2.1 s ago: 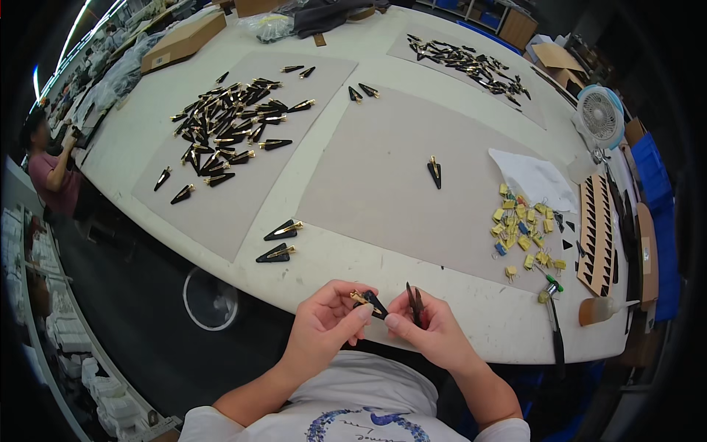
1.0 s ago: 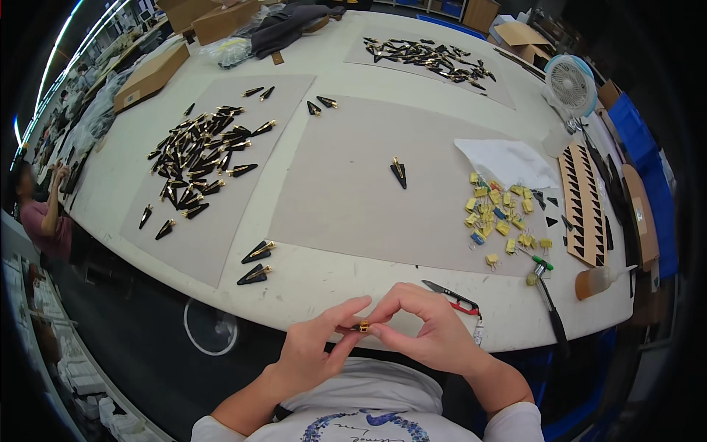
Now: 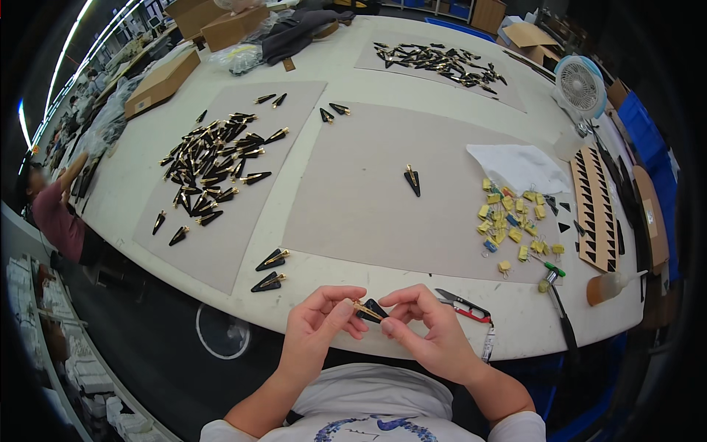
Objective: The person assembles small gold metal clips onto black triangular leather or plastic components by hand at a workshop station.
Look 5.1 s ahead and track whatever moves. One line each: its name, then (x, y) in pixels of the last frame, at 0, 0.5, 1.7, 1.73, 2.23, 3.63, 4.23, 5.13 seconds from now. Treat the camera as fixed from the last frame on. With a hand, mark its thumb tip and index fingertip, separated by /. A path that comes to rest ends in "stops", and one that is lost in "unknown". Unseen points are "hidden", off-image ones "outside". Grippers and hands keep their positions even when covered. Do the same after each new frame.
black triangular piece with gold clip: (371, 311) (367, 316) (363, 317) (363, 318) (365, 313) (367, 288) (348, 286) (366, 296)
left hand: (345, 301)/(358, 296) (346, 307)/(350, 307) (351, 306)/(351, 310) (349, 305)/(349, 309) (351, 302)/(351, 304) (353, 287)/(353, 287) (316, 275)/(322, 282) (338, 284)/(343, 290)
right hand: (387, 326)/(387, 307) (379, 327)/(381, 310) (373, 321)/(374, 317) (375, 322)/(374, 317) (368, 318)/(377, 319) (366, 303)/(376, 293) (407, 315)/(397, 336) (391, 307)/(382, 320)

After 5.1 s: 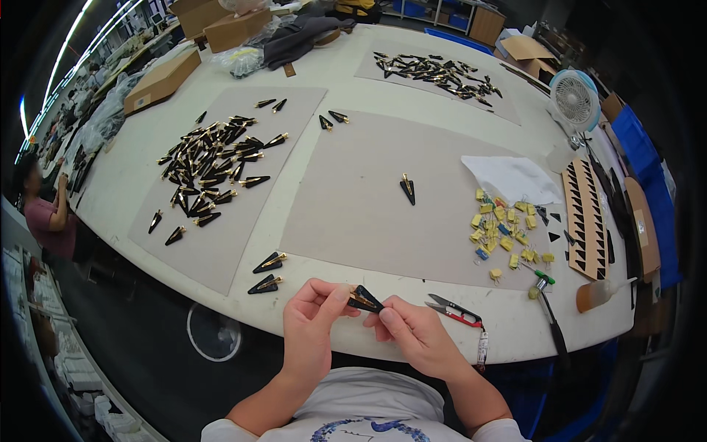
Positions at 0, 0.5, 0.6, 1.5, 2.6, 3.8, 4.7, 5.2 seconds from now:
black triangular piece with gold clip: (365, 299) (370, 311) (372, 312) (407, 294) (400, 296) (383, 313) (386, 317) (380, 314)
left hand: (338, 287)/(343, 293) (361, 312)/(373, 290) (363, 314)/(371, 293) (375, 339)/(375, 352) (373, 344)/(365, 355) (382, 327)/(384, 316) (383, 326)/(388, 319) (380, 321)/(385, 313)
right hand: (389, 311)/(380, 323) (392, 310)/(390, 345) (388, 316)/(381, 350) (418, 274)/(415, 279) (417, 281)/(422, 284) (395, 302)/(391, 293) (395, 304)/(391, 298) (391, 303)/(380, 297)

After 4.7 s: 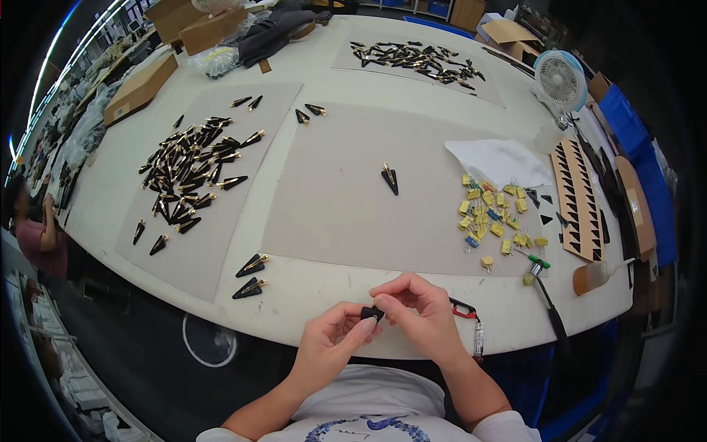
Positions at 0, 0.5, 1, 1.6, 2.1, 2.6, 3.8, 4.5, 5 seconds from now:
black triangular piece with gold clip: (372, 314) (366, 311) (350, 293) (297, 280) (337, 304) (322, 282) (355, 331) stops
red and black thread snips: (458, 307) (458, 307) (458, 307) (458, 307) (458, 307) (438, 298) (408, 340) (408, 327) (404, 328)
left hand: (370, 324)/(375, 315) (367, 318)/(372, 309) (345, 299)/(343, 293) (290, 283)/(291, 284) (325, 291)/(338, 296) (312, 282)/(330, 276) (358, 334)/(371, 324) (354, 325)/(369, 319) (356, 326)/(370, 320)
right hand: (380, 300)/(376, 295) (376, 300)/(365, 294) (357, 311)/(357, 282) (368, 329)/(381, 335) (362, 314)/(374, 312) (441, 313)/(440, 296) (390, 346)/(399, 334) (393, 335)/(397, 321) (388, 338)/(397, 328)

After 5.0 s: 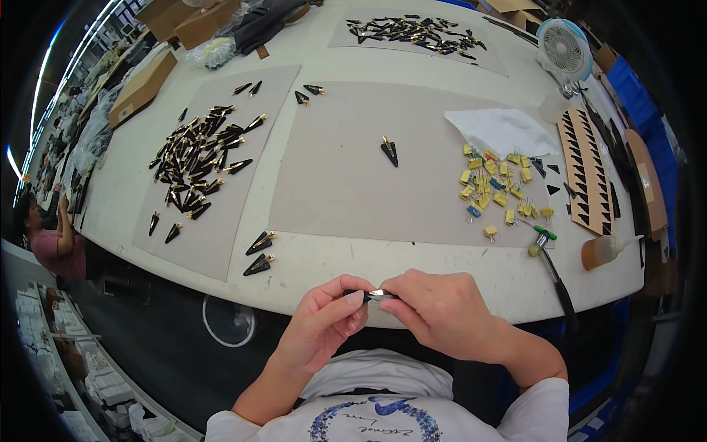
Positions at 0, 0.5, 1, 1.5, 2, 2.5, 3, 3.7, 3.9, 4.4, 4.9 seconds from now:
black triangular piece with gold clip: (356, 295) (362, 297) (373, 308) (374, 308) (376, 304) (362, 311) (353, 310) (347, 311) (348, 311) (366, 307) (382, 311)
red and black thread snips: (390, 295) (434, 250) (409, 284) (423, 282) (400, 307) (402, 291) (392, 304) (385, 304) (385, 306) (414, 302) (412, 289)
left hand: (355, 295)/(369, 289) (354, 288)/(368, 295) (365, 306)/(382, 297) (373, 316)/(385, 310) (364, 296)/(372, 309) (351, 300)/(371, 303) (360, 309)/(368, 305) (365, 311)/(370, 306) (365, 308)/(370, 309) (357, 302)/(367, 303) (378, 315)/(388, 302)
right hand: (385, 307)/(395, 298) (410, 272)/(404, 249) (379, 293)/(380, 293) (387, 291)/(376, 288) (374, 310)/(382, 291) (401, 296)/(390, 277) (390, 314)/(393, 298) (389, 316)/(395, 302) (389, 317)/(395, 304) (388, 310)/(381, 284) (383, 296)/(391, 293)

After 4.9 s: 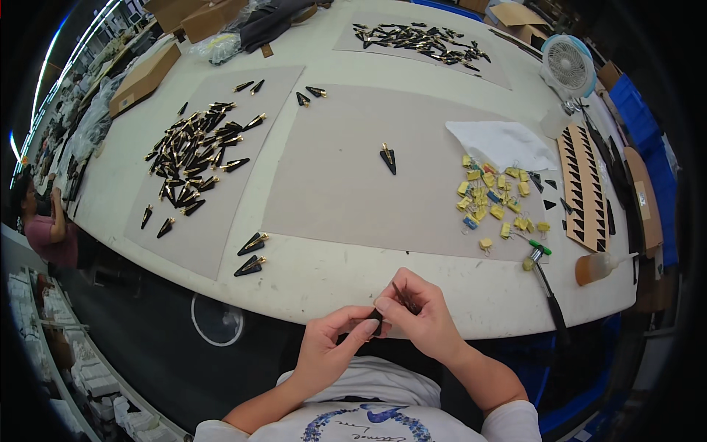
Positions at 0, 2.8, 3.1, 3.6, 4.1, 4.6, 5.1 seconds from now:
black triangular piece with gold clip: (374, 320) (364, 310) (273, 276) (270, 282) stops
black triangular piece with gold clip: (388, 158) (388, 158) (388, 158) (387, 159) (395, 277) (409, 307) (415, 301)
red and black thread snips: (405, 299) (386, 303) (438, 271) (388, 155) (431, 260) (441, 279) (485, 267)
left hand: (370, 323)/(380, 311) (360, 317)/(369, 307) (275, 289)/(280, 271) (312, 300)/(315, 278) (386, 286)/(392, 260) (395, 308)/(405, 292) (392, 303)/(418, 299)
right hand: (376, 305)/(384, 302) (394, 298)/(390, 314) (423, 271)/(426, 267) (384, 162)/(396, 153) (401, 269)/(399, 268) (415, 284)/(408, 282) (427, 301)/(424, 279)

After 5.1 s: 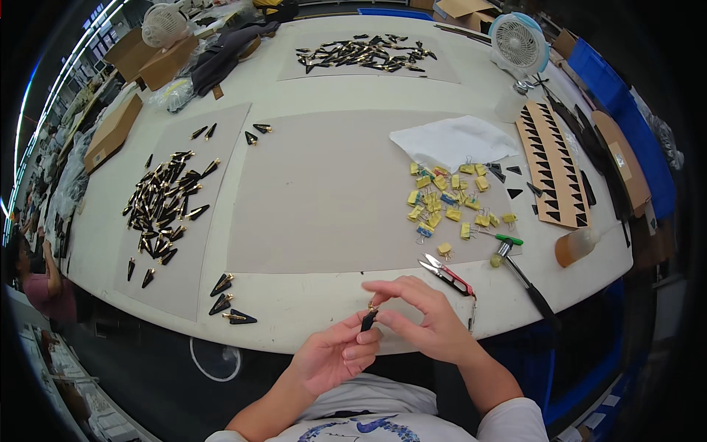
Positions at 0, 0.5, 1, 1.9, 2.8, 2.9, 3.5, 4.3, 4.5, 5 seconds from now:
black triangular piece with gold clip: (369, 319) (404, 277) (424, 244) (330, 293) (336, 304) (335, 301) (332, 304) (327, 303) (332, 304) (345, 305)
left hand: (353, 323)/(380, 315) (397, 291)/(404, 280) (378, 356)/(387, 350) (334, 300)/(348, 299) (336, 298)/(350, 300) (329, 295)/(346, 294) (332, 301)/(336, 291) (324, 298)/(325, 296) (331, 300)/(333, 295) (342, 315)/(348, 301)
right hand: (384, 317)/(379, 297) (414, 271)/(403, 267) (434, 233)/(422, 233) (341, 282)/(342, 281) (361, 304)/(365, 289) (367, 310)/(368, 294) (359, 314)/(362, 313) (396, 269)/(393, 262) (360, 307)/(362, 302) (353, 299)/(366, 307)

